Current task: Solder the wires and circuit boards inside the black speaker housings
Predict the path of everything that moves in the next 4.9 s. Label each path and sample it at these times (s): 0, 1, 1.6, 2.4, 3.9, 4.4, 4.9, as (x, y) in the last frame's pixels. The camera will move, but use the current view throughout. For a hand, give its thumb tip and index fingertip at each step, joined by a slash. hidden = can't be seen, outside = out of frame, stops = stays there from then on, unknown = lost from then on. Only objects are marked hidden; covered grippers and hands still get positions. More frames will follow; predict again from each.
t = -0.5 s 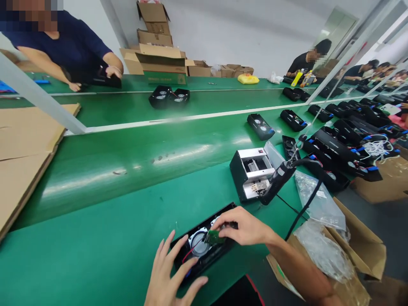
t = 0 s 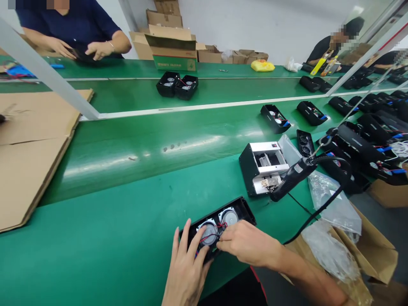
black speaker housing: (217, 228) (215, 219) (215, 219) (220, 225) (223, 211) stops
black corded electric screwdriver: (292, 178) (292, 178) (292, 178) (290, 194) (310, 205) (252, 232) (281, 221)
small green circuit board with wires: (219, 239) hidden hidden (253, 265) stops
left hand: (211, 251)/(210, 249) (207, 238)/(197, 233) (209, 238)/(199, 236) (207, 243)/(209, 245) (215, 227)/(214, 230) (219, 230)/(224, 224) (213, 227)/(221, 216)
right hand: (225, 248)/(222, 251) (216, 229)/(206, 222) (210, 233)/(201, 222) (275, 188)/(280, 184) (282, 206)/(284, 189) (220, 239)/(228, 222) unknown

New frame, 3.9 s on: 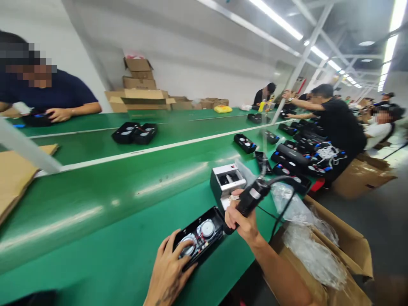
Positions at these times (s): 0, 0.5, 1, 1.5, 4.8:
black speaker housing: (199, 238) (191, 239) (193, 236) (197, 242) (173, 161)
black corded electric screwdriver: (247, 202) (210, 236) (231, 221) (250, 207) (243, 193)
left hand: (192, 258)/(190, 261) (196, 259)/(200, 250) (189, 258)/(197, 243) (186, 263)/(184, 263) (169, 178)/(166, 180)
right hand: (228, 208)/(232, 197) (186, 251)/(191, 233) unknown

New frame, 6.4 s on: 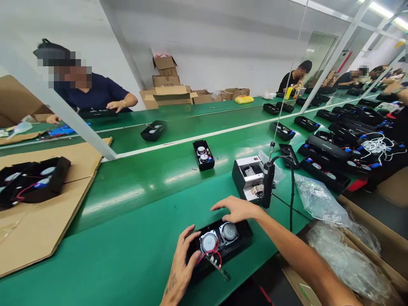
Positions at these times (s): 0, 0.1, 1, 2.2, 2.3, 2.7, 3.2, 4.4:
black speaker housing: (219, 244) (219, 243) (215, 247) (221, 238) (222, 231) (218, 228) stops
black corded electric screwdriver: (268, 184) (268, 184) (268, 184) (268, 184) (268, 184) (268, 184) (268, 184) (282, 177)
small green circuit board with wires: (218, 267) (218, 267) (222, 235) (220, 249) hidden hidden hidden (224, 236)
left hand: (198, 250)/(200, 235) (197, 256)/(200, 240) (189, 253)/(189, 241) (212, 259)/(219, 249) (213, 256)/(214, 250) (213, 245)/(202, 246) (213, 246)/(204, 247) (215, 245)/(215, 244)
right hand: (227, 220)/(212, 214) (234, 219)/(225, 214) (226, 231)/(226, 219) (222, 256)/(219, 257) (219, 254)/(213, 247) (213, 245)/(207, 236) (213, 245)/(203, 236) (266, 171)/(271, 174)

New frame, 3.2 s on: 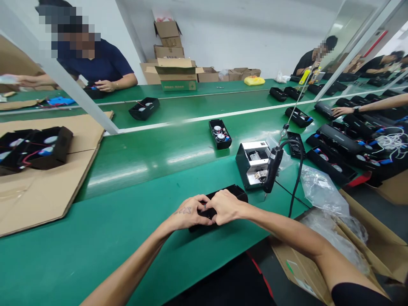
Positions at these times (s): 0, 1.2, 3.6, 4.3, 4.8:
black corded electric screwdriver: (273, 169) (290, 162) (280, 170) (264, 189) (251, 201)
left hand: (213, 222)/(204, 222) (214, 222)/(214, 220) (226, 216)/(222, 207) (226, 213)/(225, 207) (226, 216)/(226, 210)
right hand: (212, 221)/(204, 213) (274, 155)/(279, 159) (264, 165)/(269, 162) (245, 189)/(249, 182) (232, 201)/(238, 195)

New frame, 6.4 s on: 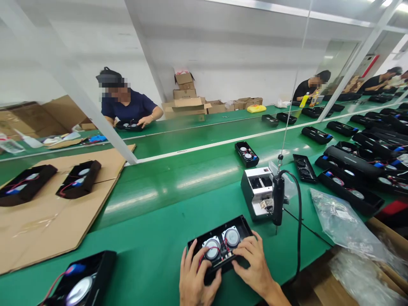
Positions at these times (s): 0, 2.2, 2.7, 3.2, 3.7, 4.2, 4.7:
black speaker housing: (222, 247) (208, 163) (207, 168) stops
black speaker housing: (80, 285) (80, 285) (80, 285) outside (204, 268) (211, 263) (211, 247)
small green circuit board with wires: hidden hidden hidden (115, 269) (115, 269) (115, 269) (224, 283)
left hand: (212, 264)/(210, 268) (213, 171)/(209, 170) unknown

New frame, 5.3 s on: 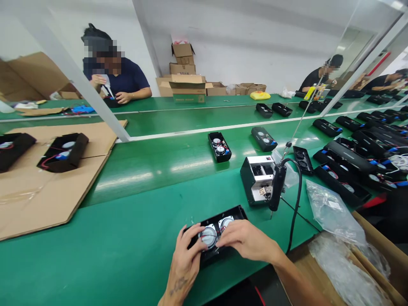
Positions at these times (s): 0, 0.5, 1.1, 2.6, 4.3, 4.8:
black speaker housing: (217, 233) (217, 235) (217, 227) (218, 232) (220, 223) (219, 224)
black corded electric screwdriver: (277, 187) (277, 187) (277, 187) (280, 183) (238, 223) (230, 233)
left hand: (196, 244)/(207, 247) (205, 256)/(211, 248) (207, 245)/(211, 242) (210, 251)/(209, 249) (218, 241)/(223, 232) (214, 240)/(224, 224)
right hand: (222, 242)/(214, 250) (223, 250)/(213, 256) (217, 242)/(210, 238) (276, 193)/(288, 183) (212, 233)/(217, 213) (203, 246)/(206, 235)

